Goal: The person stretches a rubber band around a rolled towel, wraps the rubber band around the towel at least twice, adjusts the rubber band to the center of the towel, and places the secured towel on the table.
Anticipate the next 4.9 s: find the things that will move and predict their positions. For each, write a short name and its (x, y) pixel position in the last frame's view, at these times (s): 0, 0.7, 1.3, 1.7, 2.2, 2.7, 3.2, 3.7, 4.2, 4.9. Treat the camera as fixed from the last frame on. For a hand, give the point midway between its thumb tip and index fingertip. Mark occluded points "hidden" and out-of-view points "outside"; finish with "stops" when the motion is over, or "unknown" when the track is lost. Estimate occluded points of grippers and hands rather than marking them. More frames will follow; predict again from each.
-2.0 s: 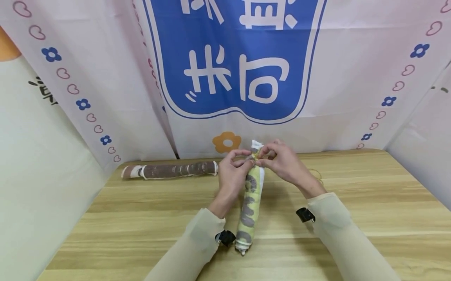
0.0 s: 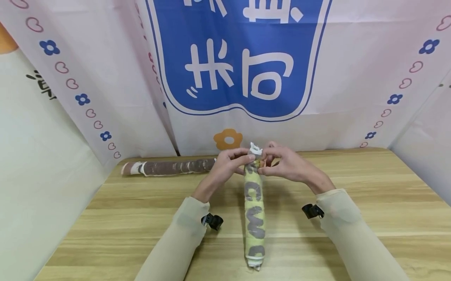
yellow and gray rolled towel: (254, 203) (253, 205) (257, 203) (263, 200) (255, 201) (249, 200) (248, 202) (253, 201) (256, 199) (254, 194)
orange rubber band: (258, 163) (254, 162) (247, 162) (246, 161) (247, 158) (248, 156) (248, 159) (246, 159) (246, 158) (250, 157)
left hand: (248, 155) (243, 157) (237, 155) (237, 154) (239, 148) (239, 148) (238, 150) (237, 151) (238, 149) (241, 150)
right hand: (255, 170) (247, 168) (244, 170) (246, 169) (242, 168) (242, 163) (242, 169) (242, 170) (244, 169) (245, 164)

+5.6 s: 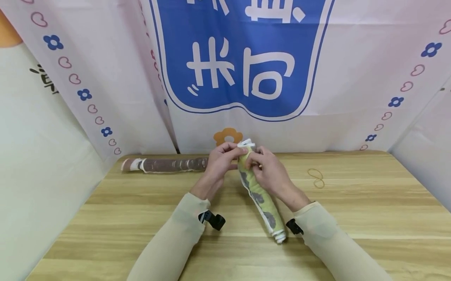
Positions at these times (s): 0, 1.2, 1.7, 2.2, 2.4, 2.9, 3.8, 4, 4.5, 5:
yellow and gray rolled towel: (258, 194) (255, 198) (255, 197) (256, 198) (256, 198) (255, 196) (255, 197) (255, 196) (255, 196) (249, 197)

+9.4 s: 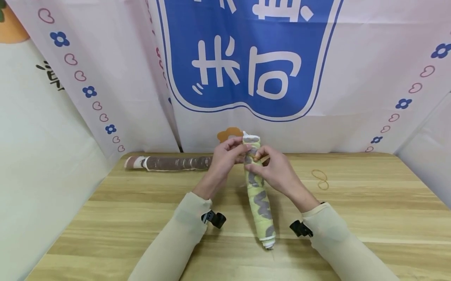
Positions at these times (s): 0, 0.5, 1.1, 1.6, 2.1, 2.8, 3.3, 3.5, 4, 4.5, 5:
yellow and gray rolled towel: (257, 193) (256, 192) (257, 192) (255, 192) (258, 190) (260, 186) (258, 188) (260, 184) (250, 185) (251, 186) (254, 187)

